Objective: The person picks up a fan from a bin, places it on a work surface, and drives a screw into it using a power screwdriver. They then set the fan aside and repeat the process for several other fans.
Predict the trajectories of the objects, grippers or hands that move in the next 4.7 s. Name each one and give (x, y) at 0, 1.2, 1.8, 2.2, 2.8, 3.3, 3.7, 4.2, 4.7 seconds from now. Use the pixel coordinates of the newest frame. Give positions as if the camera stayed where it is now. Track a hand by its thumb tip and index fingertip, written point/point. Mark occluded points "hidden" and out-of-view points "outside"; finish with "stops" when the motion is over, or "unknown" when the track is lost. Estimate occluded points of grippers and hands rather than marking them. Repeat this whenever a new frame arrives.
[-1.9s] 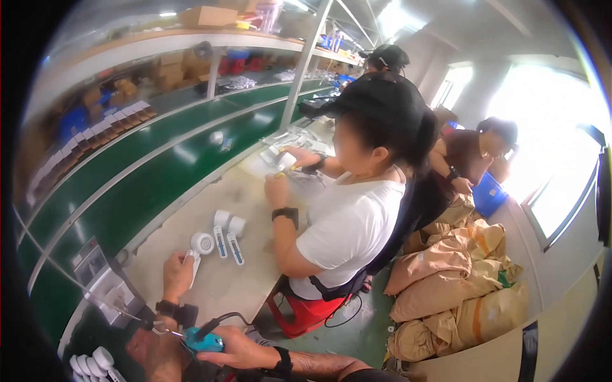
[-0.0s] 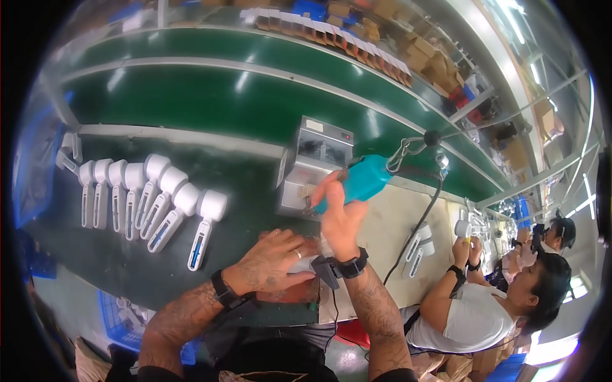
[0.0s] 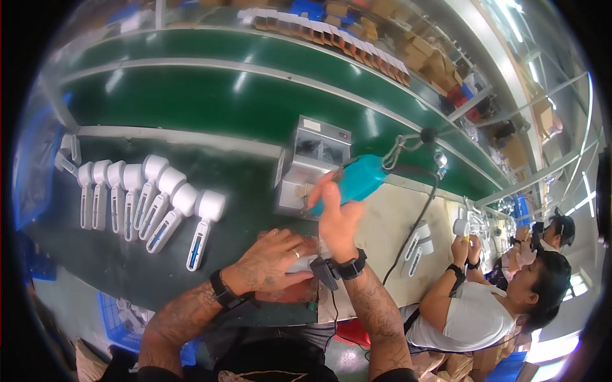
teal power screwdriver: (351, 182) (365, 237) (358, 185) (382, 261) (382, 265) (373, 265) (370, 273) (400, 320) (386, 327)
white handheld fan: (308, 262) (309, 263) (305, 263) (310, 262) (310, 263) (309, 263) (304, 281) (224, 241) (216, 221)
left hand: (307, 275)/(312, 252) (308, 274)/(309, 251) (308, 276)/(313, 250) (301, 269)/(312, 248) (301, 270)/(312, 251) (302, 268)/(311, 251) (302, 286)/(314, 271) (215, 258)/(208, 242) (207, 221)/(196, 192)
right hand: (328, 185)/(322, 181) (342, 239)/(335, 230) (335, 181)/(327, 180) (359, 267)/(348, 242) (360, 271)/(349, 248) (347, 268)/(339, 257) (352, 281)/(341, 265) (401, 331)/(374, 308) (371, 341)/(357, 311)

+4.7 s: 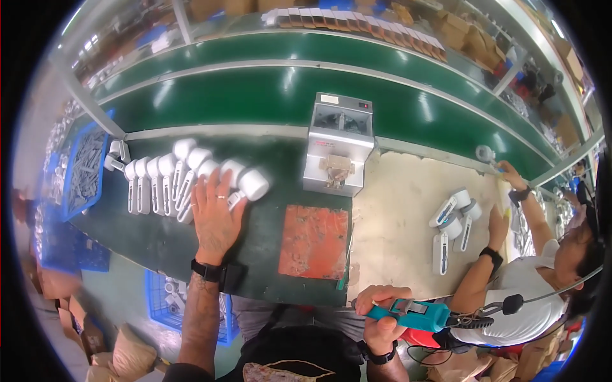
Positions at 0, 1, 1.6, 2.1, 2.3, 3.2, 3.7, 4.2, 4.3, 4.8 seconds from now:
teal power screwdriver: (409, 314) (395, 298) (391, 286) (426, 295) (429, 290) (431, 292) (424, 265) (413, 239) stops
white handheld fan: (449, 207) (449, 207) (449, 207) (449, 207) (449, 207) (431, 210) (354, 243) (343, 243) stops
left hand: (241, 200)/(228, 172) (244, 206)/(233, 201) (245, 204)/(233, 199) (257, 204)/(238, 179) (331, 222)/(330, 197) (421, 217)/(417, 207) (349, 252)/(352, 239) (347, 255)/(343, 240) (346, 256)/(341, 243) (345, 256)/(337, 244)
right hand: (386, 328)/(380, 293) (393, 313)/(383, 281) (379, 298)/(373, 273) (404, 292)/(399, 277) (414, 301)/(402, 279) (414, 292)/(412, 272) (396, 260)/(394, 241) (394, 246)/(384, 214) (390, 244)/(381, 214) (386, 245)/(380, 215)

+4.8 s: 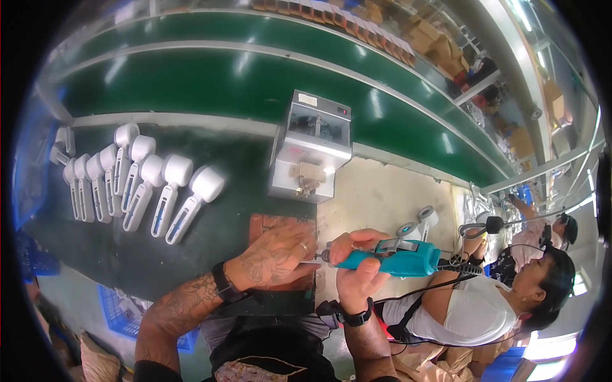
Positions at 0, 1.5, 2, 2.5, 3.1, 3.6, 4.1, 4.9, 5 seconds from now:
teal power screwdriver: (392, 261) (354, 176) (376, 222) (369, 216) (363, 166) (386, 240) (377, 241) (401, 300) (397, 307)
white handheld fan: (314, 258) (305, 242) (307, 243) (309, 244) (304, 243) (309, 240) (307, 243) (294, 268) (249, 237)
left hand: (313, 265)/(306, 255) (301, 254)/(304, 232) (304, 256)/(306, 233) (303, 254)/(308, 230) (305, 255)/(310, 232) (303, 251)/(309, 231) (302, 252)/(308, 232) (271, 276)/(277, 261) (238, 255)/(239, 237)
right hand: (373, 269)/(358, 233) (330, 177)/(324, 170) (350, 223)/(342, 204) (345, 216)/(338, 210) (335, 158)/(328, 154) (363, 245)/(351, 218) (353, 243)/(344, 228) (398, 311)/(369, 284) (394, 319)/(366, 292)

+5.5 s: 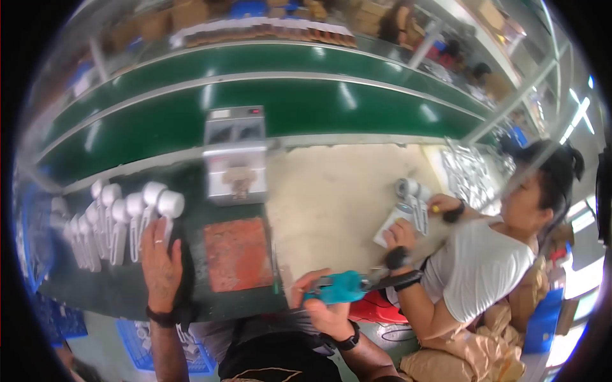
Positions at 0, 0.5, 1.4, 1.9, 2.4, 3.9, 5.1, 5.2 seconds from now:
teal power screwdriver: (333, 289) (328, 293) (325, 287) (339, 293) (342, 272) (306, 227) (292, 193) (293, 194)
white handheld fan: (405, 201) (405, 201) (405, 201) (347, 172) (295, 230) (261, 246) (257, 240) (257, 241)
left hand: (174, 242)/(165, 219) (289, 250)/(289, 228) (326, 216)/(320, 205) (350, 185)/(338, 178) (290, 241)/(284, 231) (268, 256)/(261, 242) (262, 254)/(260, 230) (262, 254)/(260, 231)
right hand: (313, 304)/(304, 281) (298, 308)/(300, 285) (298, 300)/(298, 281) (312, 307)/(312, 285) (316, 283)/(314, 267) (279, 237)/(278, 207) (262, 198)/(266, 187) (263, 200)/(267, 188)

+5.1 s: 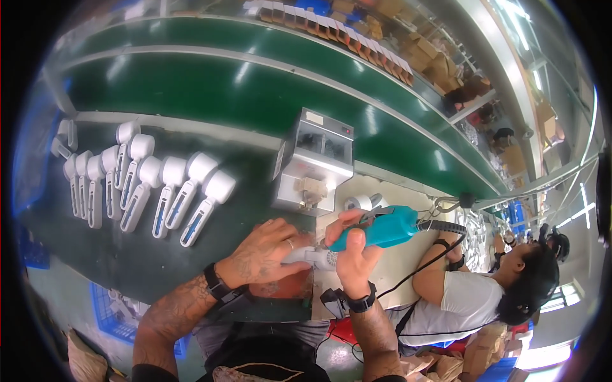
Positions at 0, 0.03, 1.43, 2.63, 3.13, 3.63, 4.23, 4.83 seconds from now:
teal power screwdriver: (377, 230) (377, 231) (365, 179) (369, 258) (385, 269) (404, 306) (388, 315) (364, 295)
white handheld fan: (310, 256) (310, 257) (305, 254) (305, 256) (304, 277) (231, 215) (230, 221) (230, 221)
white handheld fan: (357, 206) (357, 206) (357, 206) (357, 206) (357, 206) (357, 206) (362, 227) (357, 265)
left hand: (303, 267)/(308, 243) (303, 267)/(307, 244) (303, 266)/(307, 243) (299, 262)/(309, 240) (296, 278)/(307, 267) (229, 235)/(231, 218) (366, 245)/(366, 225) (325, 277)/(341, 257)
right hand: (355, 229)/(343, 212) (356, 231)/(344, 213) (343, 172)/(336, 168) (347, 259)/(339, 246) (373, 271)/(351, 258) (402, 317)/(376, 295) (371, 321)/(363, 301) (341, 300)/(336, 283)

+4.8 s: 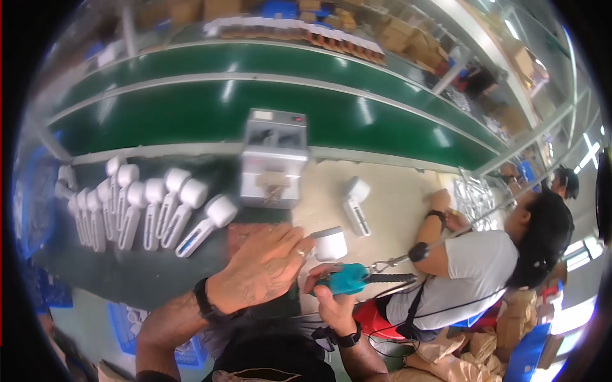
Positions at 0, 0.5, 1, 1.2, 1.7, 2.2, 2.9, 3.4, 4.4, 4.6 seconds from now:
teal power screwdriver: (341, 281) (347, 259) (302, 162) (299, 166) (327, 212) (325, 214) (300, 165) (335, 225) (335, 238) (349, 254)
white handheld fan: (314, 247) (288, 250) (275, 247) (275, 247) (280, 247) (281, 247) (275, 248) (280, 245) (278, 247) (283, 271)
left hand: (295, 266)/(307, 243) (279, 258)/(280, 239) (278, 259)/(279, 236) (278, 258)/(278, 238) (278, 259)/(275, 239) (279, 260)/(275, 239) (278, 259)/(276, 238) (274, 254)/(278, 232) (275, 255)/(279, 236) (279, 275)/(283, 260)
right hand: (313, 288)/(312, 272) (323, 268)/(312, 244) (276, 163)/(278, 161) (276, 165)/(274, 166) (302, 217)/(301, 202) (301, 216)/(298, 213) (277, 163)/(279, 160) (308, 227)/(304, 209) (312, 242)/(306, 233) (343, 256)/(325, 244)

